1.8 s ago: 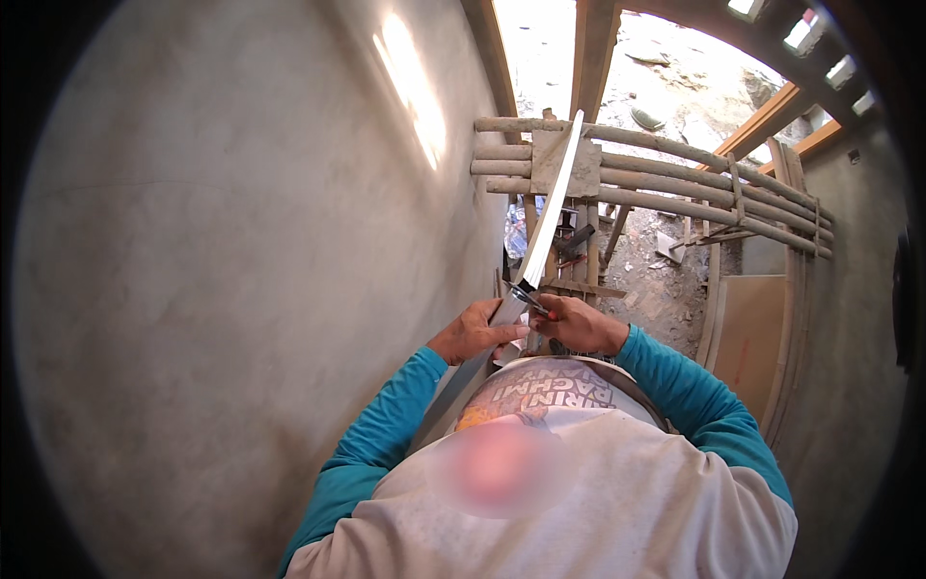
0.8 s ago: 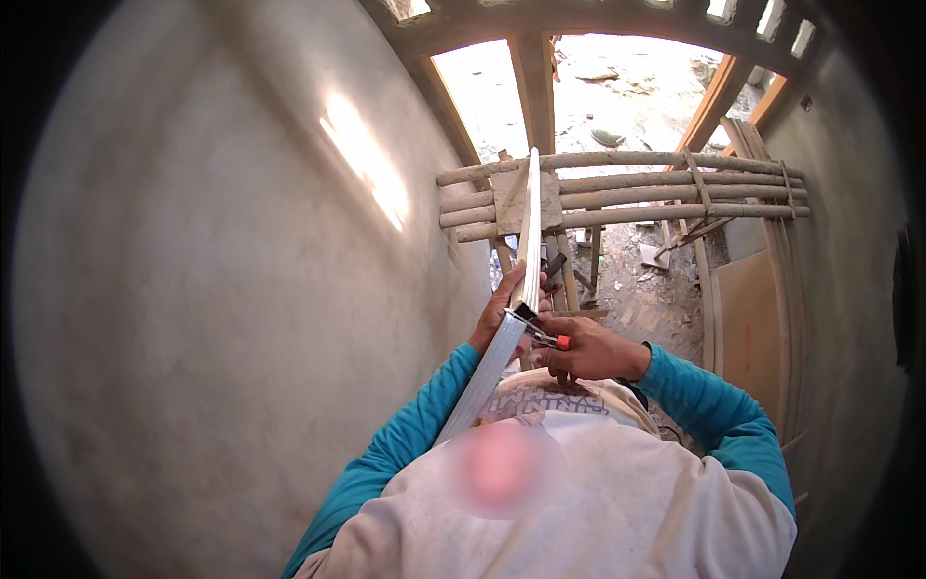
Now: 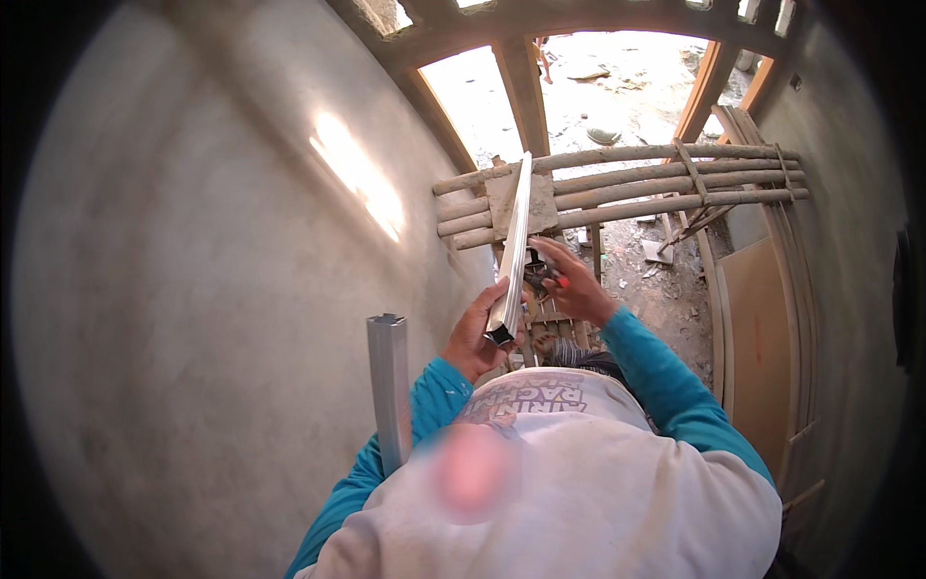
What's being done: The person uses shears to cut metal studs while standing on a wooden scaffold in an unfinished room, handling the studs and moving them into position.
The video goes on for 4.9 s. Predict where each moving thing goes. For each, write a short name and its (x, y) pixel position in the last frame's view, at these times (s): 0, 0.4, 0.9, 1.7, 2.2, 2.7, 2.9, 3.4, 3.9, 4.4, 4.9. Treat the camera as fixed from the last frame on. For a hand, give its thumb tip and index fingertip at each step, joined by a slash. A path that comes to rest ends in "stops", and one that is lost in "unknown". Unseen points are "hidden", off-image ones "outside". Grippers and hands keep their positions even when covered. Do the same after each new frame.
long silver metal stud: (514, 253) (485, 259) (616, 63) (559, 137) (476, 191) (427, 222) (398, 236) (381, 284) (279, 325) (214, 392) outside
short silver metal stud: (392, 413) (379, 432) (341, 453) (384, 423) (313, 452) (285, 481) (281, 477) (281, 478) (278, 467) (277, 472) (284, 477)
red-handled metal shears: (550, 271) (503, 238) outside (560, 52) (470, 136) (416, 176) (396, 197) (363, 223) (348, 254) (322, 277) (459, 250)
left hand: (503, 277)/(524, 297) (445, 281)/(504, 311) (299, 439)/(352, 450) (354, 383)/(385, 395) (276, 422)/(306, 424) (236, 462)/(267, 457) (241, 463)/(271, 455) (241, 466)/(270, 456) (251, 460)/(283, 450) (259, 469)/(286, 453) (282, 468)/(280, 453)
right hand: (543, 284)/(536, 251) (508, 238)/(497, 222) outside/(629, 7) (513, 101)/(512, 81) (446, 188)/(447, 161) (398, 221)/(405, 196) (385, 238)/(391, 212) (359, 259)/(363, 235) (346, 279)/(342, 260) (327, 288)/(326, 274) (453, 277)/(470, 262)

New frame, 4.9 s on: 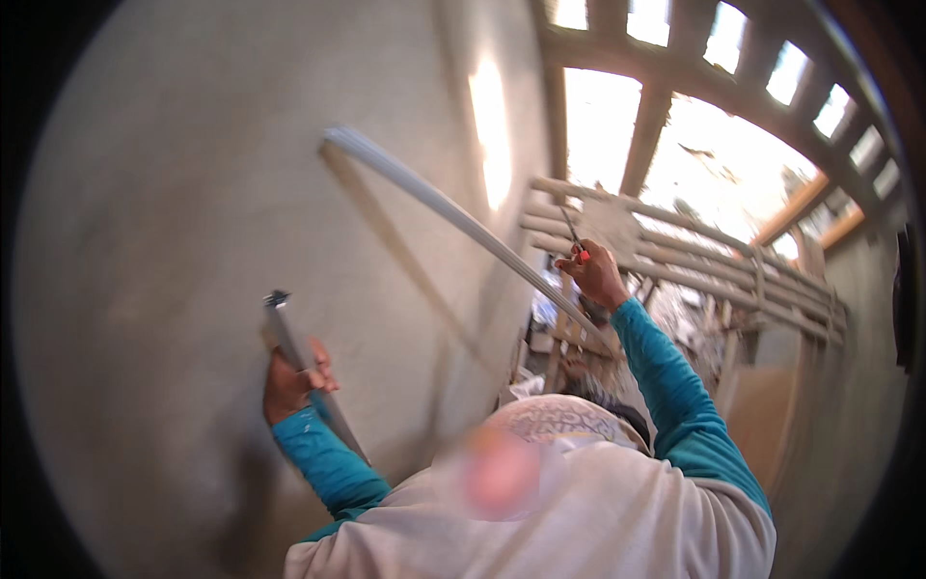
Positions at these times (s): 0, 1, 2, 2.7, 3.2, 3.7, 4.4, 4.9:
short silver metal stud: (314, 386) (312, 389) (495, 398) (729, 468) (757, 496) (776, 426) (776, 396) (767, 393)
red-handled metal shears: (577, 242) (663, 394) (680, 540) (725, 549) (712, 559) (703, 542) (686, 541) (691, 527)
left hand: (322, 375)/(317, 359) (319, 355)/(314, 347) (548, 377)/(534, 362) (704, 491)/(710, 492) (753, 463)/(756, 453) (761, 479)/(759, 475) (767, 453)/(763, 443) (753, 449)/(751, 447)
right hand: (561, 263)/(581, 257) (646, 401)/(647, 412) (672, 533)/(663, 540) (729, 553)/(712, 529) (712, 555)/(711, 542) (707, 545)/(700, 533) (679, 536)/(681, 527) (684, 526)/(686, 520)

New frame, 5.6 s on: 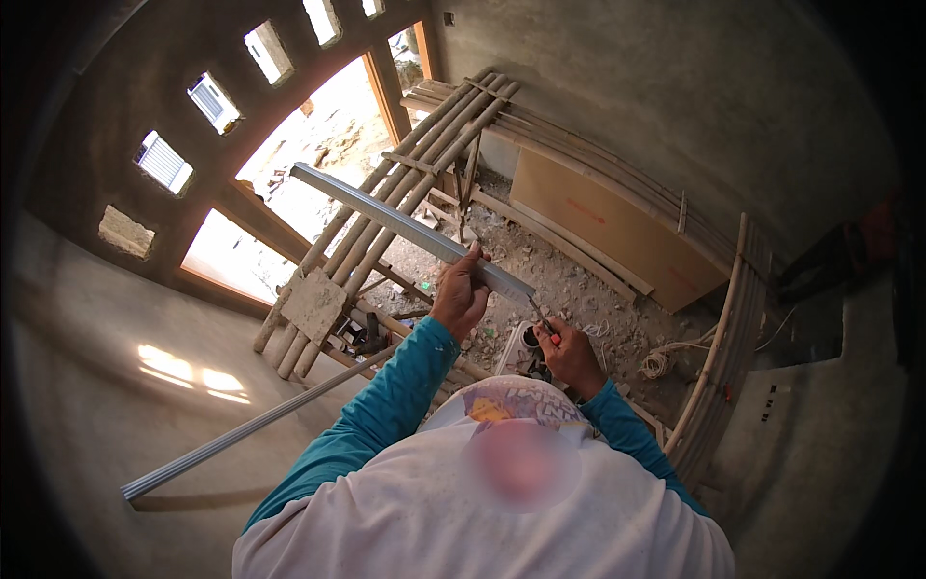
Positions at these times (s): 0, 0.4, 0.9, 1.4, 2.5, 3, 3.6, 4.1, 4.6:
short silver metal stud: (414, 229) (413, 230) (417, 228) (409, 192) (427, 197) (396, 219) (384, 228) stops
red-handled metal shears: (547, 324) (544, 326) (539, 328) (540, 347) (514, 341) (509, 339) (513, 319) stops
left hand: (473, 246)/(477, 250) (472, 250)/(475, 253) (473, 254)/(471, 247) (463, 229)/(461, 219) (465, 234)/(466, 239) (443, 236)/(441, 244) (436, 231)/(435, 238) (437, 236)/(438, 241) (439, 236)/(436, 246)
right hand: (540, 332)/(543, 332) (537, 334)/(542, 335) (532, 338)/(541, 341) (538, 360)/(540, 355) (511, 350)/(520, 349) (508, 350)/(516, 345) (506, 332)/(509, 337) stops

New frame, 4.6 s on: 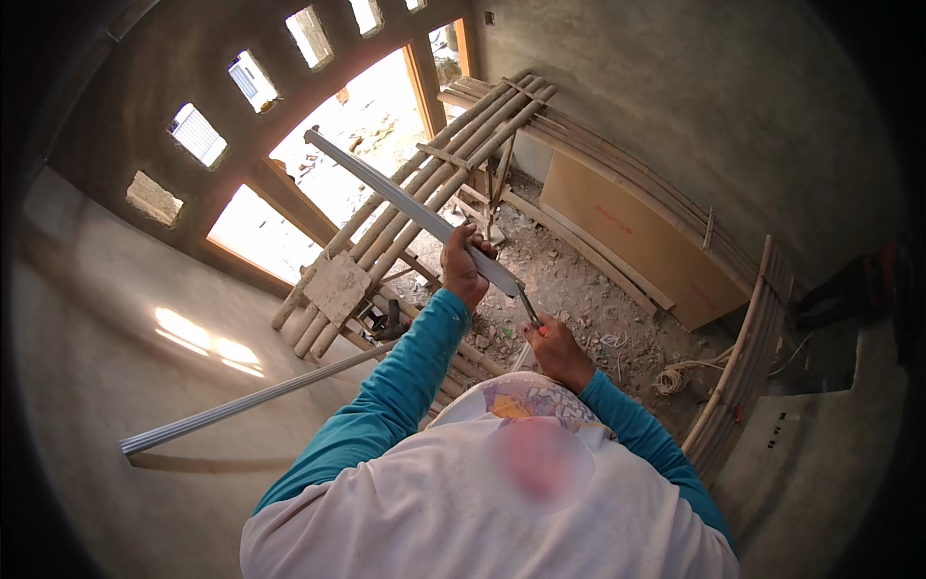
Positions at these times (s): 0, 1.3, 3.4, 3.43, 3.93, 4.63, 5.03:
short silver metal stud: (417, 210) (447, 177) (416, 196) (417, 196) (419, 178) (439, 181) (433, 192)
left hand: (472, 222)/(468, 232) (483, 220)/(484, 219) (460, 201)/(459, 214) (460, 201)/(459, 214) (457, 201)/(454, 214) (464, 210)/(467, 217) (459, 220)/(463, 224)
right hand: (524, 326)/(531, 329) (514, 339)/(522, 346) (522, 318)/(528, 325) (522, 318)/(528, 325) (524, 340)/(526, 343) stops

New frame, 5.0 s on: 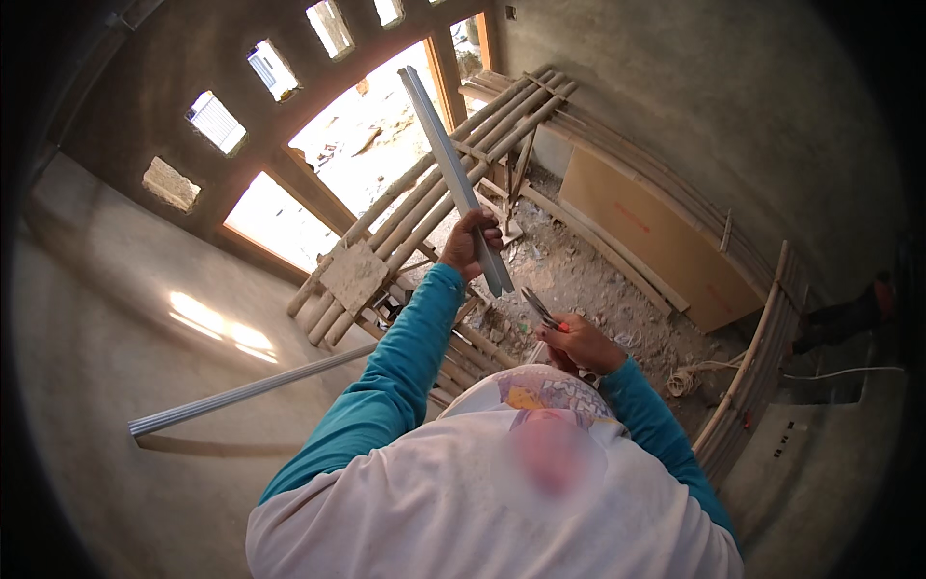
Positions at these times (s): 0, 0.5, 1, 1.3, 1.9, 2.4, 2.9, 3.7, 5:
short silver metal stud: (459, 181) (436, 192) (429, 183) (426, 186) (427, 180) (435, 164) (468, 154) (464, 180) (475, 188)
red-handled metal shears: (547, 316) (571, 314) (549, 303) (547, 303) (546, 302) (551, 309) (545, 313) (570, 312) (568, 287)
left hand: (484, 210)/(487, 214) (478, 200)/(473, 213) (483, 202)/(473, 206) (482, 205)/(470, 208) (481, 199)/(476, 204) (484, 188)/(476, 188) (498, 194)/(496, 187) (499, 196)/(489, 204) (506, 204)/(500, 212)
right hand: (540, 330)/(542, 341) (563, 322)/(565, 328) (539, 317)/(542, 324) (537, 317)/(541, 325) (538, 316)/(542, 324) (541, 323)/(538, 327) (535, 327)/(541, 337) (548, 345)/(556, 327) (539, 306)/(547, 310)

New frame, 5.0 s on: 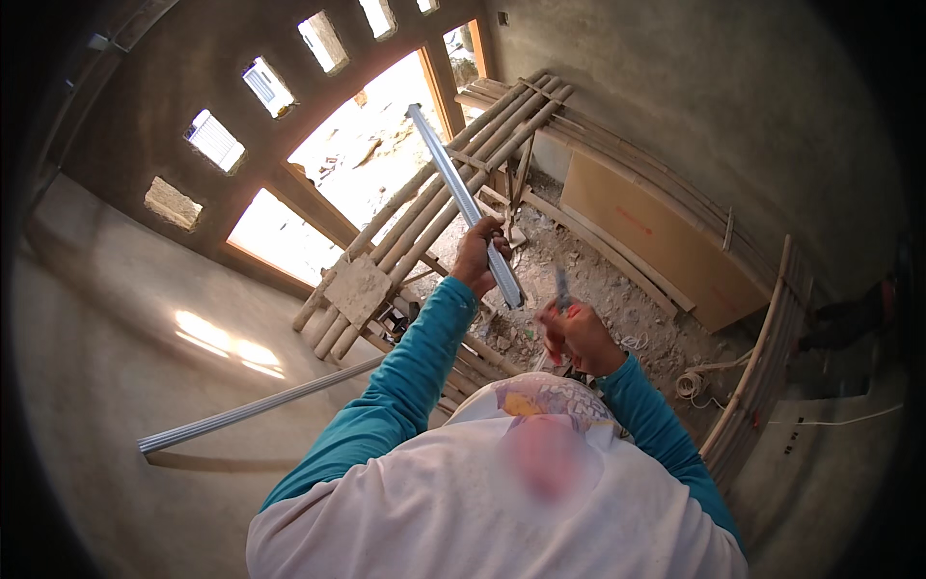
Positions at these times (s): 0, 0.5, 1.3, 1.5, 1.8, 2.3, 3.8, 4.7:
short silver metal stud: (467, 204) (445, 208) (452, 184) (454, 185) (465, 206) (428, 177) (525, 257) (480, 230)
red-handled metal shears: (563, 301) (553, 312) (562, 287) (559, 282) (547, 256) (587, 302) (576, 288) (610, 285)
left hand: (500, 219)/(493, 227) (476, 208)/(473, 223) (485, 181)/(482, 192) (488, 180)/(484, 193) (482, 182)/(483, 196) (457, 167)/(468, 172) (523, 212)/(525, 228) (519, 220)/(525, 219)
right hand: (535, 321)/(543, 325) (556, 327)/(563, 319) (563, 305)/(574, 292) (558, 305)/(572, 290) (532, 279)/(549, 270) (574, 315)/(576, 318) (572, 292)/(581, 289) (584, 299)/(594, 291)

